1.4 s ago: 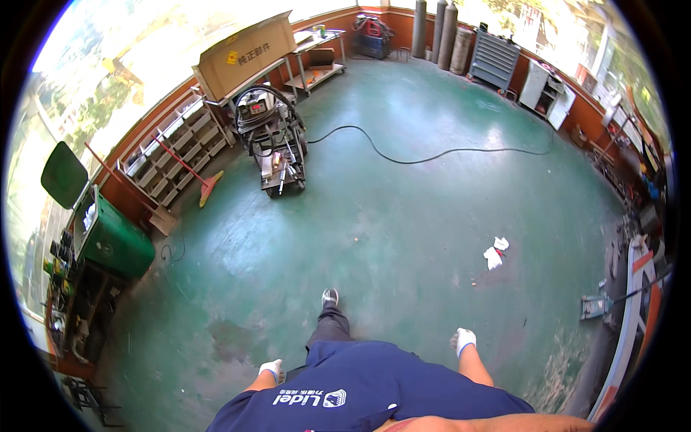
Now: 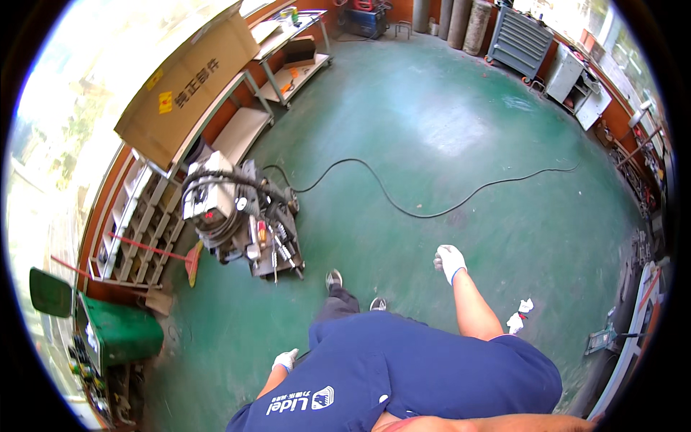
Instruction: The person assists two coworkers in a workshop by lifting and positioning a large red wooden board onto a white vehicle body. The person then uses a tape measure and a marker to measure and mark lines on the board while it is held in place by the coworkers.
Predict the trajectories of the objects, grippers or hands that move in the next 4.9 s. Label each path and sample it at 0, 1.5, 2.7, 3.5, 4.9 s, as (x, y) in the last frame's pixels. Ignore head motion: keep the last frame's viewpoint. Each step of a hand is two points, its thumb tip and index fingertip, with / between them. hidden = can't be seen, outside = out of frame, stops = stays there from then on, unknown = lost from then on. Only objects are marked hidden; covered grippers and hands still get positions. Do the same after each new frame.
left hand: (296, 347)/(297, 351) (338, 140)/(336, 145) (383, 71)/(380, 71) (484, 69)/(481, 71) (574, 160)/(573, 160)
right hand: (443, 253)/(441, 253) (473, 133)/(473, 135) (461, 110)/(459, 113) (473, 112)/(470, 111) (552, 202)/(548, 204)

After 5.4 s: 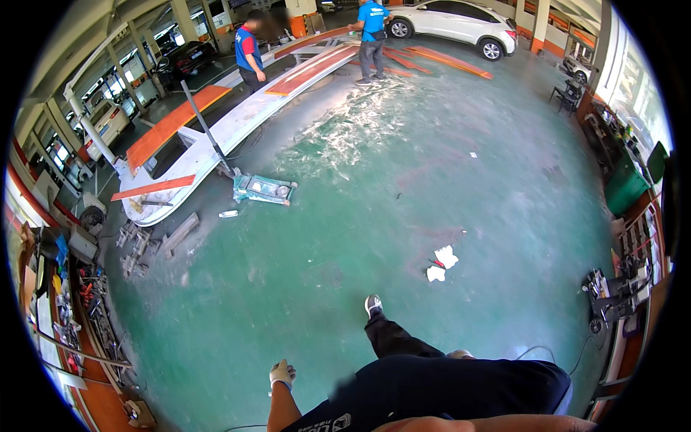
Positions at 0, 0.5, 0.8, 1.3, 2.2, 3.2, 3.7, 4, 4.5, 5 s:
left hand: (284, 360)/(285, 363) (296, 362)/(293, 360) (286, 306)/(284, 308) (247, 207)/(250, 213) (263, 191)/(260, 196) (259, 156)/(256, 160) (267, 142)/(269, 147) (219, 125)/(214, 130) (255, 113)/(255, 117) (249, 131)/(249, 134)
right hand: (447, 358)/(449, 359) (391, 236)/(391, 239) (384, 232)/(385, 235) (374, 221)/(377, 223) (340, 139)/(340, 142) (334, 123)/(335, 126) (333, 116)/(334, 117) (328, 109)/(329, 111) (325, 117)/(328, 121) (334, 123)/(337, 125)

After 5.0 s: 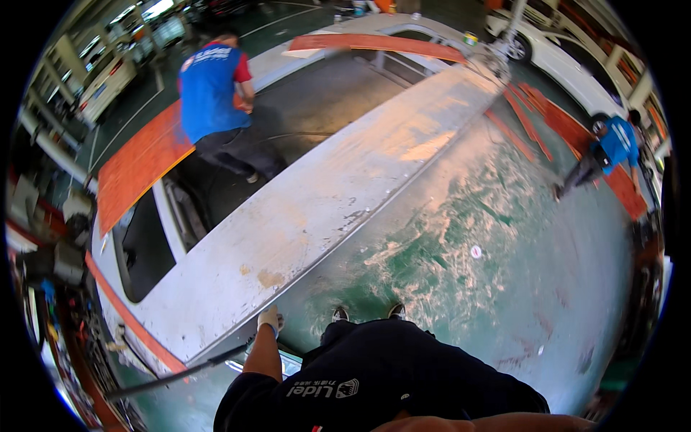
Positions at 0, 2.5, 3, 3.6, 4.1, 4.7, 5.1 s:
left hand: (276, 309)/(276, 312) (458, 336)/(454, 321) (460, 292)/(451, 286) (308, 352)/(305, 360) (327, 313)/(329, 319) (325, 322)/(325, 328) (375, 273)/(371, 279)
right hand: (435, 350)/(436, 348) (438, 319)/(435, 322) (444, 333)/(445, 336) (459, 320)/(459, 321) (455, 313)/(454, 316) (464, 303)/(462, 306) (478, 291)/(477, 293)

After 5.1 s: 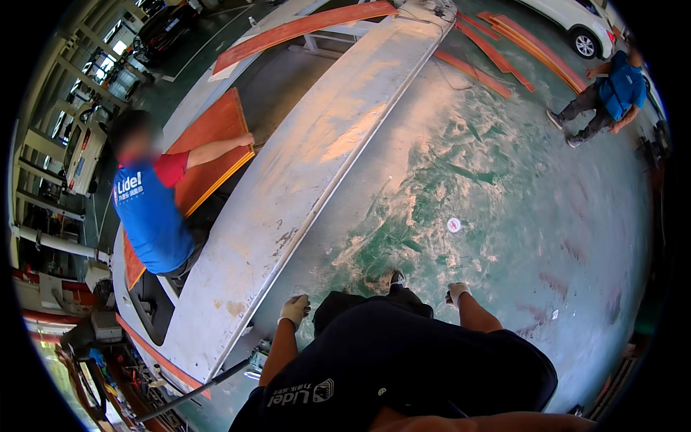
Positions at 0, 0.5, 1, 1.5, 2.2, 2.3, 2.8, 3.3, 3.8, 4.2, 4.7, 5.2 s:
large red wooden board: (194, 151) (194, 151) (213, 151) (213, 147) (225, 134) (227, 132) (234, 129) (244, 132) (274, 116) (303, 101) (302, 109) (328, 90)
left hand: (305, 295)/(308, 298) (273, 244)/(279, 252) (256, 160)/(267, 161) (262, 145)/(266, 150) (286, 134)/(289, 142) (287, 135)/(290, 142) (288, 131)/(292, 136) (284, 146)/(290, 147) (310, 145)/(314, 146) (283, 144)/(284, 147) (294, 138)/(294, 141) (340, 118)/(335, 126)
right hand: (448, 285)/(447, 288) (437, 252)/(439, 253) (420, 160)/(423, 164) (321, 121)/(325, 125) (290, 114)/(292, 120) (290, 114)/(292, 120) (294, 115)/(295, 120) (326, 97)/(326, 103) (379, 80)/(378, 86) (388, 48)/(390, 56) (402, 54)/(405, 62) (434, 42)/(435, 50)

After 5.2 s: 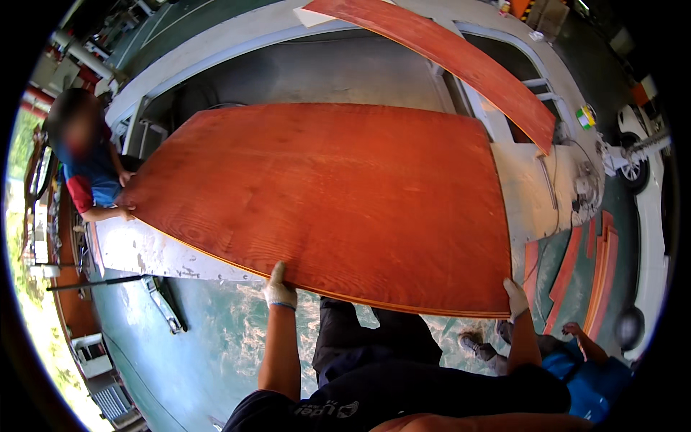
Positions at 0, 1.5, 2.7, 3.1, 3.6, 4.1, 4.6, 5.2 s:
large red wooden board: (324, 197) (337, 222) (371, 231) stops
left hand: (281, 264)/(276, 257) (350, 314)/(353, 308) (270, 335)/(271, 346) (331, 324)/(327, 327) (375, 310)/(369, 315) (442, 346)/(434, 345) (494, 349)/(486, 346) (503, 363)/(498, 365)
right hand: (506, 277)/(499, 275) (512, 280)/(513, 278) (430, 342)/(434, 341) (456, 340)/(457, 340) (465, 391)/(460, 392) (471, 402)/(467, 403) (541, 369)/(537, 369) (582, 277)/(582, 272)

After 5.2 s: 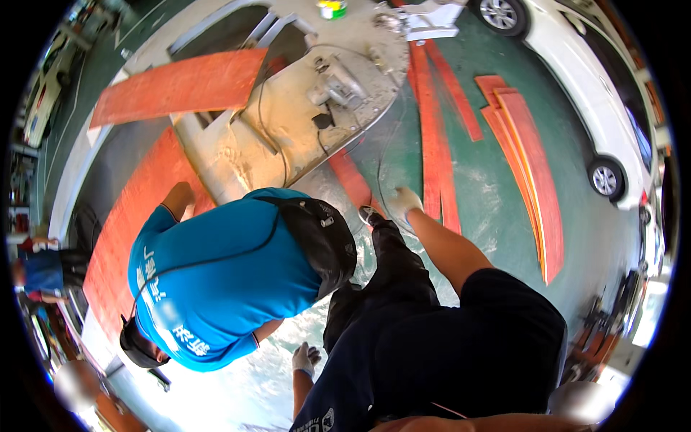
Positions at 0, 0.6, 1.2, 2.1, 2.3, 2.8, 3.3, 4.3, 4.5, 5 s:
black and teal tape measure: (322, 121) (316, 122) (349, 170) (292, 390) outside outside outside (139, 399) (129, 390) (114, 380)
black marker pen: hidden hidden hidden (288, 388) (276, 430) outside (192, 431) (137, 393) (128, 385) (112, 375)
left hand: (306, 343)/(308, 345) (414, 383)/(416, 385) (403, 373)/(406, 371) (291, 416)/(290, 403) outside/(278, 422) outside outside/(188, 428) (135, 394)/(137, 393) (125, 383)/(127, 383) (111, 373)/(113, 373)
right hand: (391, 199)/(399, 189) (314, 127)/(325, 110) (350, 178)/(353, 170) (303, 390)/(294, 376) outside/(280, 426) outside (190, 425)/(191, 423) (152, 373)/(155, 372) (160, 384)/(163, 385) (159, 376)/(161, 377)

